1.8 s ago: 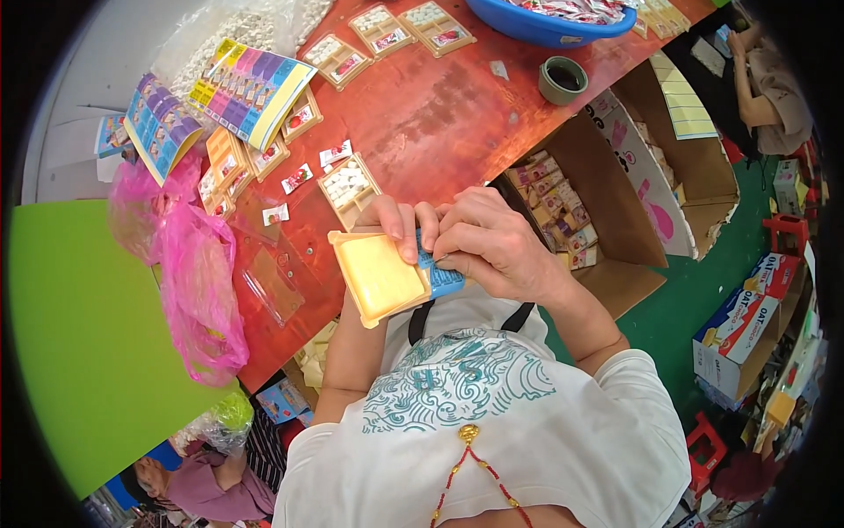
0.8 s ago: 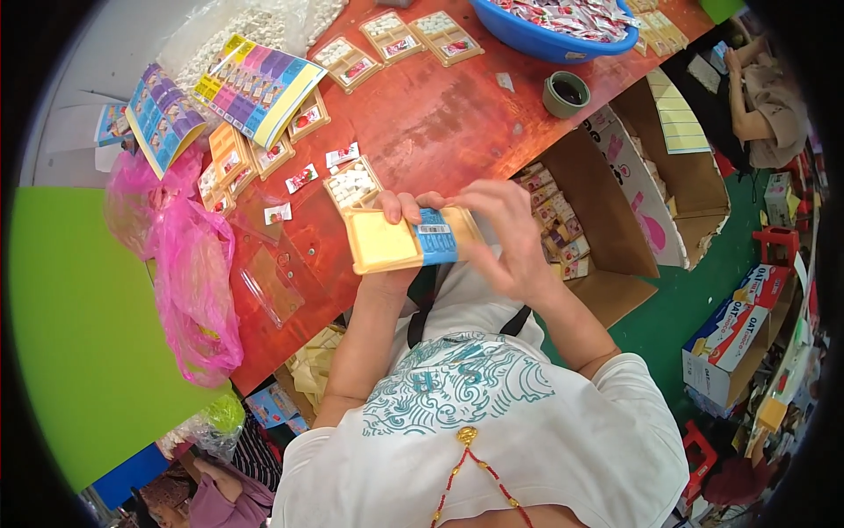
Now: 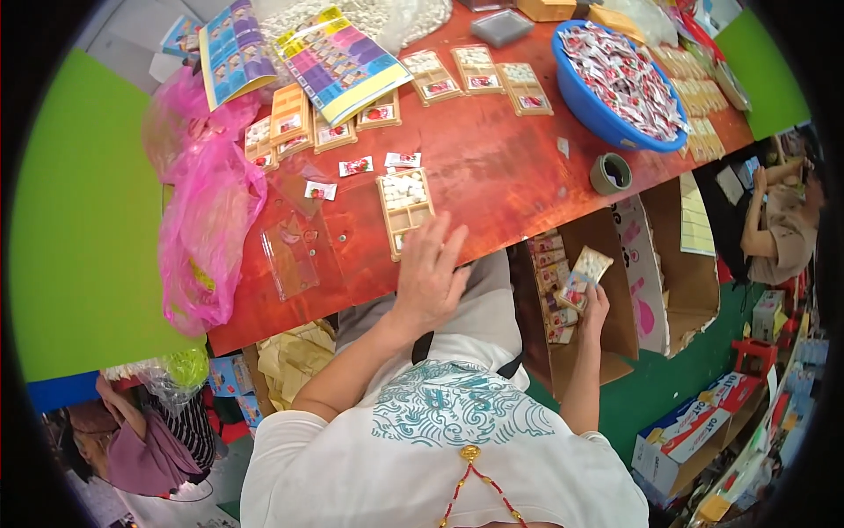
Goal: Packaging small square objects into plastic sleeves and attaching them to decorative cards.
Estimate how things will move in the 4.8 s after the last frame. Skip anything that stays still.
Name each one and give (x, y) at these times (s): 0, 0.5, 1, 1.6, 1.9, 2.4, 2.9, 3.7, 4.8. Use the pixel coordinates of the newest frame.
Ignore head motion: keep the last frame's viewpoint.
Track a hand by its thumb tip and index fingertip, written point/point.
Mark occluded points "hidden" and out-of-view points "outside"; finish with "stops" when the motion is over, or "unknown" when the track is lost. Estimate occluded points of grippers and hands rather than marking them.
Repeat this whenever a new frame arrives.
tan tray of white candies: (406, 210) (426, 211) (430, 209) (447, 215) stops
multicolored sticker sheet: (343, 65) (343, 65) (343, 65) (331, 62) (327, 74) (336, 80) (331, 87) (327, 86) (337, 88)
left hand: (464, 275)/(459, 230) (464, 268)/(447, 220) (461, 264)/(465, 233) (354, 167)/(359, 153) (330, 119)/(340, 117) (346, 129)/(352, 132) (354, 134)/(362, 134) (355, 136)/(360, 139) (339, 132)/(344, 129)
right hand: (584, 283)/(582, 277) (519, 244)/(524, 216) (441, 198)/(434, 179) (359, 113)/(354, 106) (363, 119)/(352, 114) (354, 120)/(351, 114) (357, 125)/(358, 122) stops

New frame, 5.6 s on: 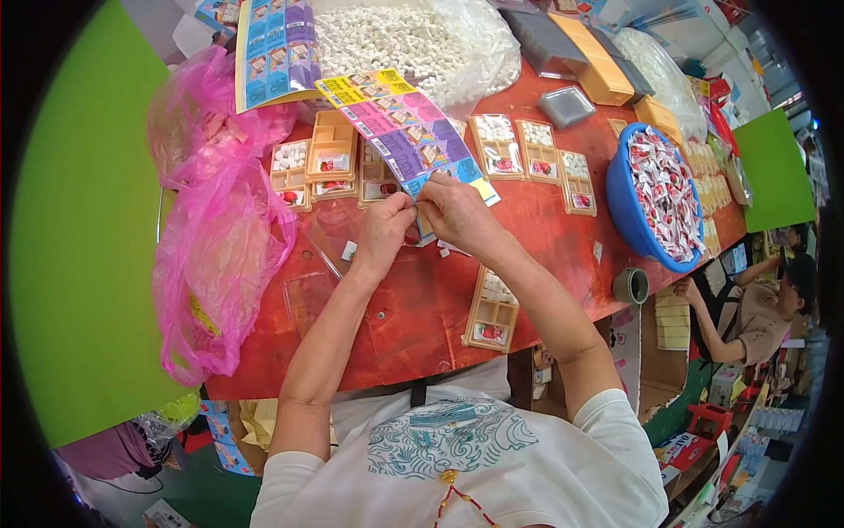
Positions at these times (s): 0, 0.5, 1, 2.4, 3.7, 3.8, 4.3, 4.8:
left hand: (413, 209)/(417, 215) (416, 200)/(423, 205) (420, 204)/(424, 209) (405, 204)/(425, 209) (421, 215)/(436, 217) (421, 215)/(436, 217) (402, 205)/(413, 194) (389, 195)/(404, 202)
right hand: (423, 205)/(425, 202) (427, 195)/(429, 195) (428, 200)/(432, 195) (434, 211)/(433, 208) (430, 207)/(429, 210) (430, 206)/(428, 209) (436, 232)/(428, 214) (442, 238)/(434, 228)

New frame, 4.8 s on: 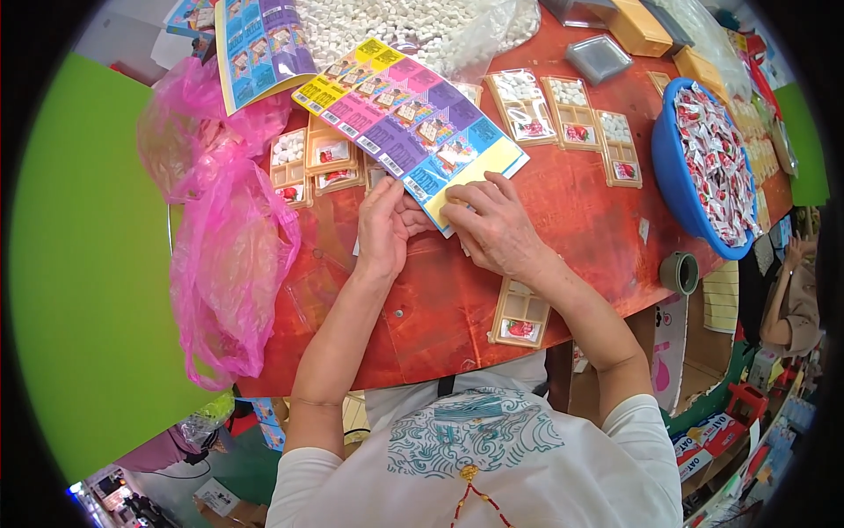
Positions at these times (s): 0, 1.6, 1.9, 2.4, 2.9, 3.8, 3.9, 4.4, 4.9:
multicolored sticker sheet: (409, 127) (413, 135) (414, 138) (413, 145) (408, 161) (375, 180) (374, 183) (373, 206) (363, 205)
blue label sticker: (452, 157) (452, 157) (452, 157) (452, 157) (452, 157) (452, 157) (452, 157) (452, 157) (351, 266)
left hand: (395, 180)/(414, 186) (423, 200)/(441, 196) (407, 195)/(423, 195) (430, 229)/(445, 223) (404, 249)/(411, 242) (366, 267)/(367, 256) (365, 267)/(367, 256) (362, 281)/(369, 270) (354, 287)/(364, 281)
right hand: (462, 224)/(450, 214) (469, 216)/(465, 200) (474, 238)/(467, 210) (472, 250)/(458, 229) (438, 282)/(426, 257) (392, 304)/(374, 292) (391, 304)/(375, 294) (380, 278)/(369, 270) (372, 283)/(366, 276)

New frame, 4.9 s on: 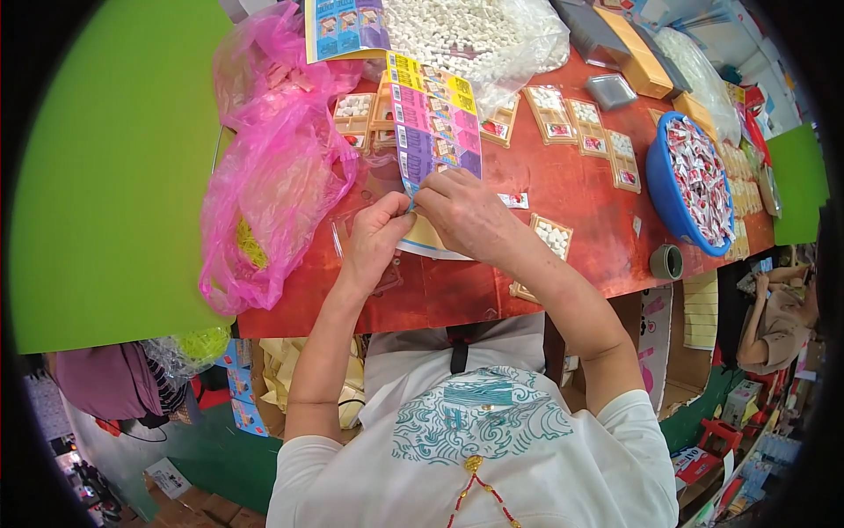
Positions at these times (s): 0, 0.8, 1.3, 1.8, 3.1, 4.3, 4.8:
blue label sticker: (414, 193) (409, 199) (408, 199) (411, 194) (428, 203) (564, 243) (528, 259)
left hand: (410, 214)/(419, 212) (404, 214)/(411, 216) (404, 214)/(411, 220) (412, 210)/(412, 212) (418, 215)/(424, 219) (539, 264)/(542, 203) (509, 245)/(524, 227)
right hand: (428, 213)/(425, 204) (420, 212)/(420, 205) (420, 210)/(420, 205) (424, 209)/(425, 203) (434, 201)/(432, 201) (583, 238)/(574, 229) (550, 269)/(552, 255)

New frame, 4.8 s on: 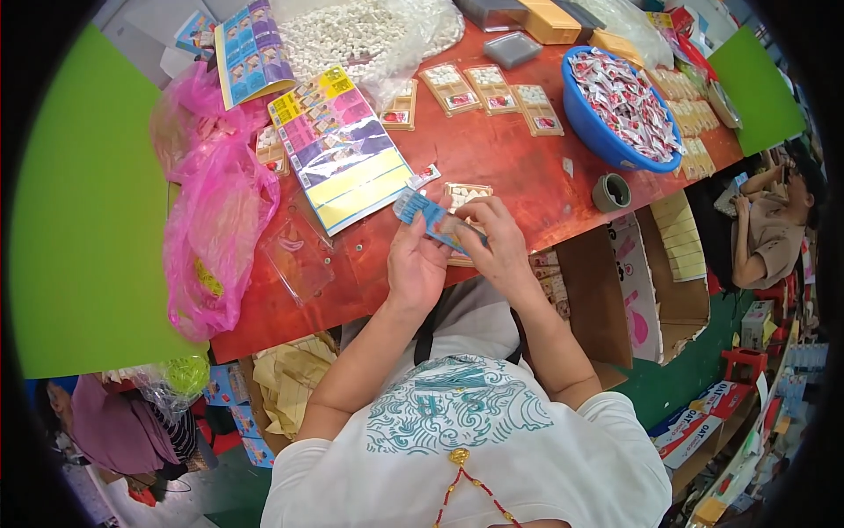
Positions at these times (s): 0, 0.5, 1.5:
blue label sticker: (434, 222) (441, 241) (473, 249)
left hand: (416, 215)/(430, 195) (403, 230)/(422, 209) (443, 245)/(441, 245)
right hand: (466, 228)/(466, 214) (477, 250)/(475, 250) (502, 241)/(506, 239)

